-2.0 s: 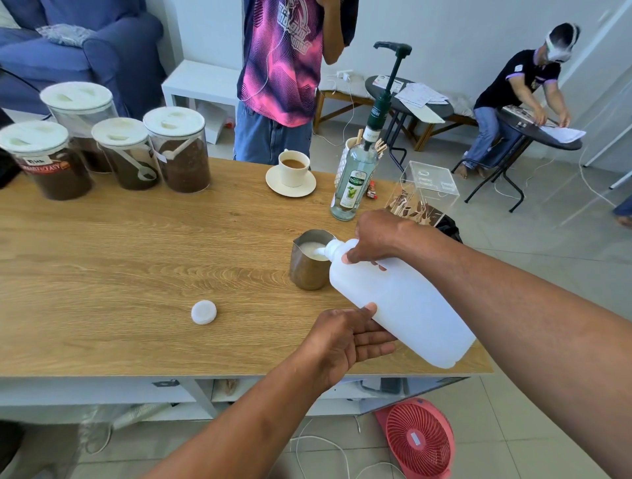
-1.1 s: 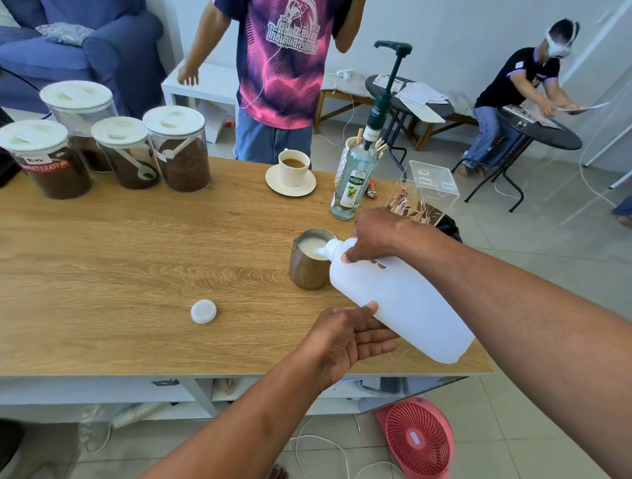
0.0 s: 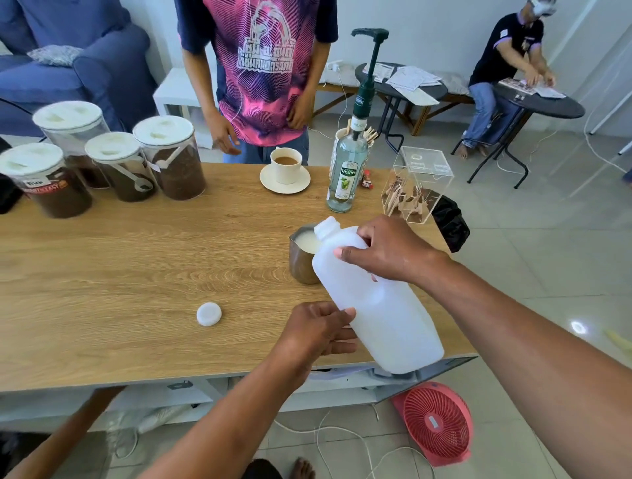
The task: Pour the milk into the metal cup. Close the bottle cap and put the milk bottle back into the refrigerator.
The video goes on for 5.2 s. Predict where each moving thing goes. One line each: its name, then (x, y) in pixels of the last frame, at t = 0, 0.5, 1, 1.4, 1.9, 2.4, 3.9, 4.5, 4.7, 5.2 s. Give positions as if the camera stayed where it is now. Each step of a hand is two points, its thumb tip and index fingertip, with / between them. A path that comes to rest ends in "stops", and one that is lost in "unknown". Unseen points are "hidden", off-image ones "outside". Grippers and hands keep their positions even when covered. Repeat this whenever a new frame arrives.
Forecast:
white plastic milk bottle: (375, 298) (344, 275) (353, 276) (355, 275) (352, 275) (353, 276) (357, 279) (357, 277) (358, 278) (355, 282)
white bottle cap: (208, 314) (208, 314) (208, 314) (208, 314) (229, 309) (365, 215) (375, 225) (376, 226) (377, 227) (372, 232)
left hand: (352, 312)/(357, 314) (324, 295)/(327, 287) (328, 300)/(330, 278) (265, 298)/(259, 280) (237, 311)/(230, 296) (376, 224)/(369, 196) (396, 241)/(363, 219) (383, 241)/(377, 216) (381, 241)/(371, 211) (320, 293)/(332, 292)
right hand: (336, 249)/(372, 258) (350, 250)/(366, 266) (365, 270)/(373, 281) (366, 273)/(375, 283) (364, 275)/(370, 285) (363, 273)/(377, 291) (365, 271)/(382, 287) (367, 271)/(380, 284) (367, 271)/(383, 286) (367, 281)/(380, 295)

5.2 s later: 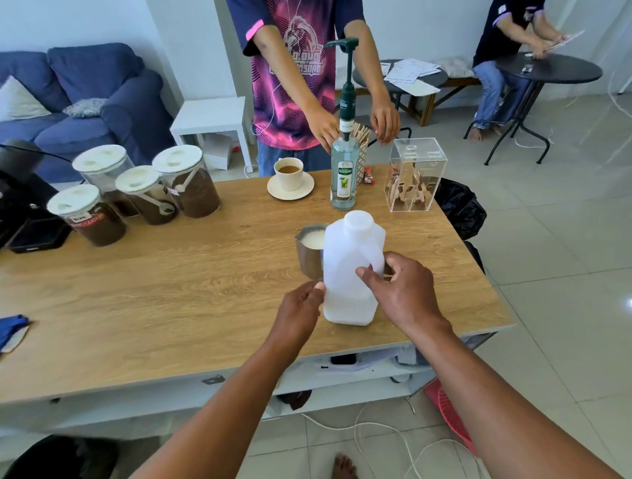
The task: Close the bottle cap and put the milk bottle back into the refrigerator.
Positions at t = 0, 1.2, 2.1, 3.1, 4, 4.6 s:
white plastic milk bottle: (352, 271) (81, 427) hidden hidden hidden hidden
white bottle cap: (358, 222) (4, 368) hidden hidden hidden hidden
left hand: (321, 285)/(333, 283) outside/(122, 470) unknown
right hand: (361, 267)/(376, 280) (59, 444)/(98, 424) unknown

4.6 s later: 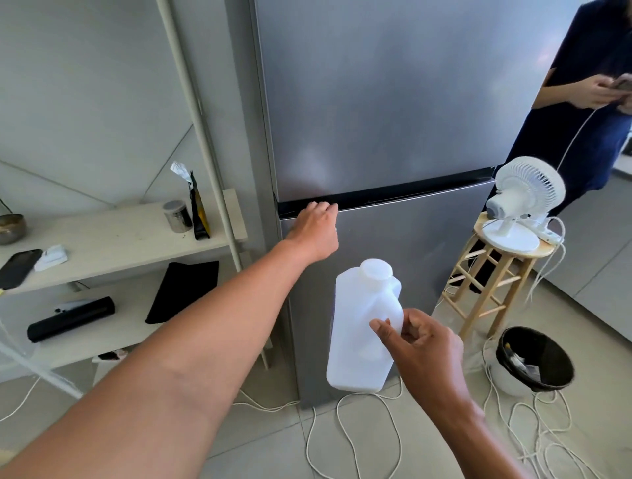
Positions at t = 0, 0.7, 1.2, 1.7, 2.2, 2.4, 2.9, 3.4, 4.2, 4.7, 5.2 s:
white plastic milk bottle: (363, 328) (385, 341) (459, 410) outside outside outside outside outside (476, 435) (470, 447) (480, 445)
white bottle cap: (375, 271) (402, 284) (489, 350) outside outside outside outside outside (498, 434) (470, 454) (490, 443)
gray lower refrigerator door: (390, 286) (374, 285) (404, 321) (447, 349) (504, 331) (507, 322) (511, 315) (515, 326) stops
left hand: (328, 227)/(328, 215) (333, 246)/(347, 228) (368, 299)/(381, 285) (538, 381)/(573, 361) outside outside outside (477, 463)/(482, 468) (434, 431)/(438, 445) (448, 440)/(453, 441) (457, 436)/(451, 438)
right hand: (376, 321)/(395, 343) (402, 338)/(419, 361) (478, 414)/(487, 422) outside outside outside outside outside (473, 446)/(478, 456) (461, 460)/(475, 463) (473, 454)/(476, 466)

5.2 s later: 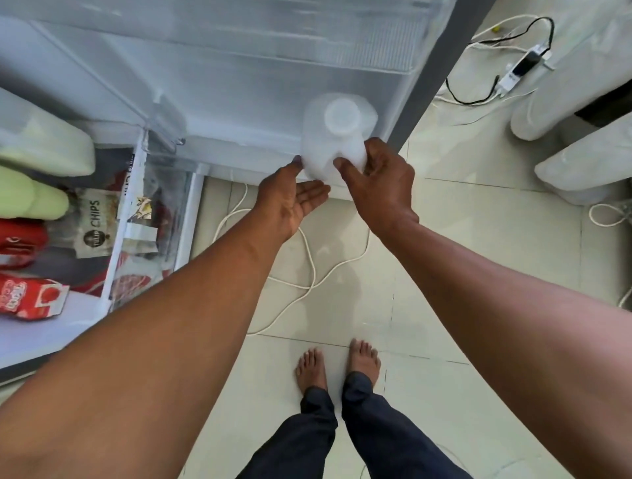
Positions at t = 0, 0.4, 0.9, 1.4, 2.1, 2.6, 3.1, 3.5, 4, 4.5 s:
white bottle cap: (342, 116) (340, 96) hidden hidden hidden hidden hidden hidden hidden hidden
gray lower refrigerator door: (257, 54) (257, 54) (257, 54) (257, 54) outside outside outside outside outside outside
left hand: (307, 161)/(306, 171) (306, 154)/(307, 158) (322, 216)/(292, 158) unknown
right hand: (340, 160)/(354, 167) (347, 145)/(356, 147) (377, 197)/(391, 157) unknown

